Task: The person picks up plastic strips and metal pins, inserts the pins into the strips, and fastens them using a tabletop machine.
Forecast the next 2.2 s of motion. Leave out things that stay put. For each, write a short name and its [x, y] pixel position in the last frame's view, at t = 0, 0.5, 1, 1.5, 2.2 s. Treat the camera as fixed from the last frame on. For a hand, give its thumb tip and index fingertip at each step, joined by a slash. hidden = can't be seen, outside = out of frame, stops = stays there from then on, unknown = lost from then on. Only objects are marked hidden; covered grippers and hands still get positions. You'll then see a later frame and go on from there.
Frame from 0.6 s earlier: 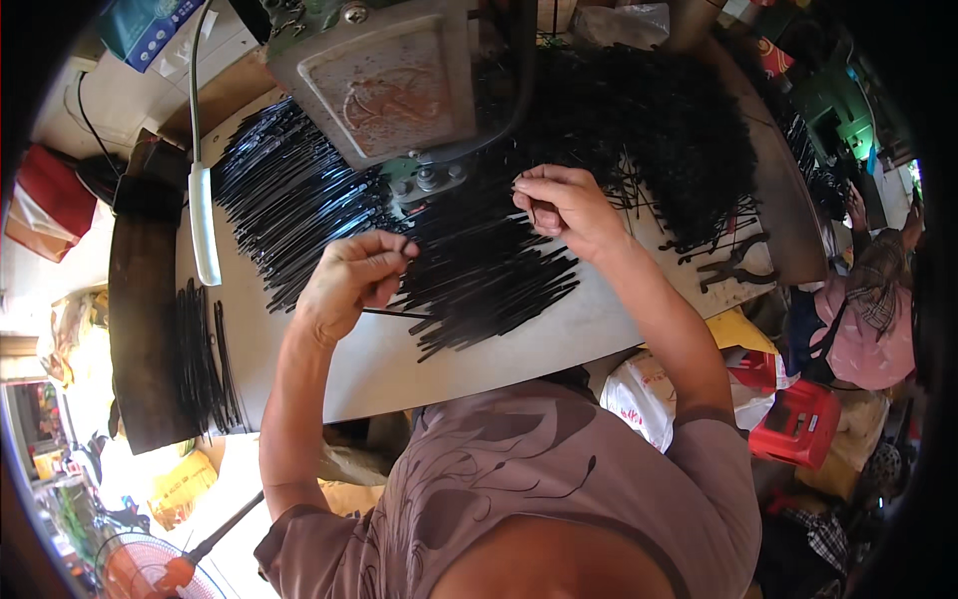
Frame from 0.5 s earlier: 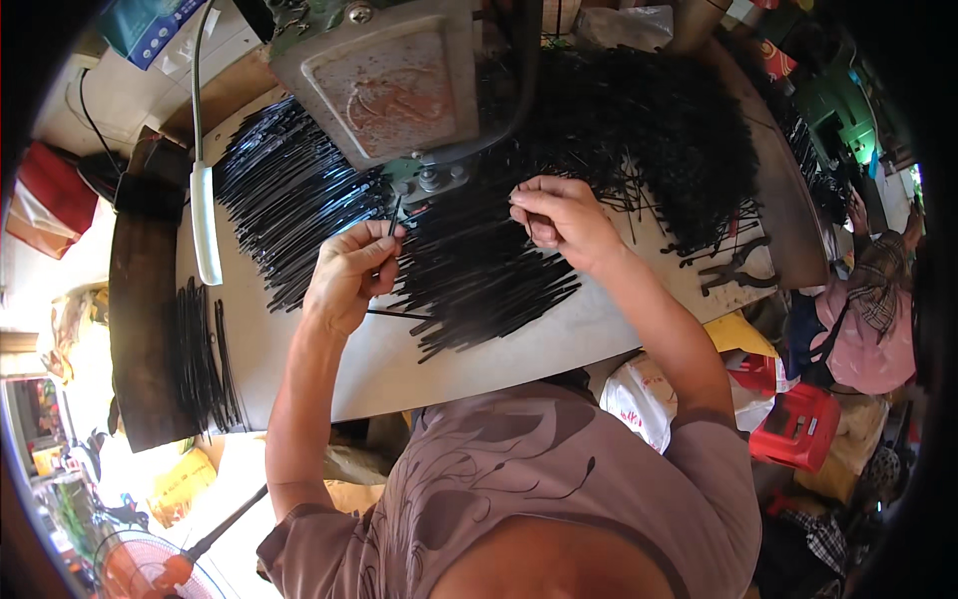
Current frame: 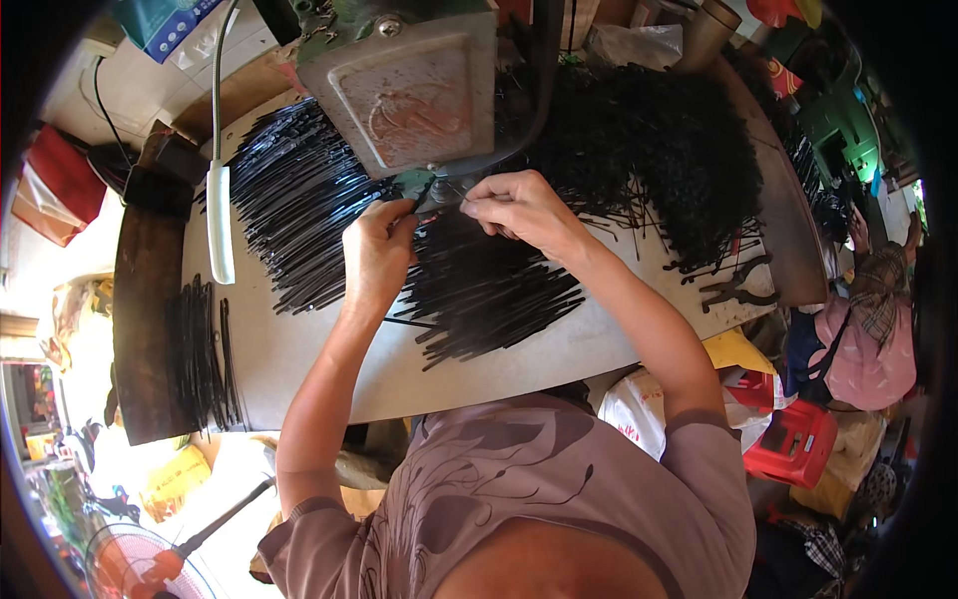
left hand: [414, 219]/[413, 208] [415, 218]/[413, 206] [416, 214]/[414, 201] [416, 213]/[415, 200] [450, 239]/[444, 226]

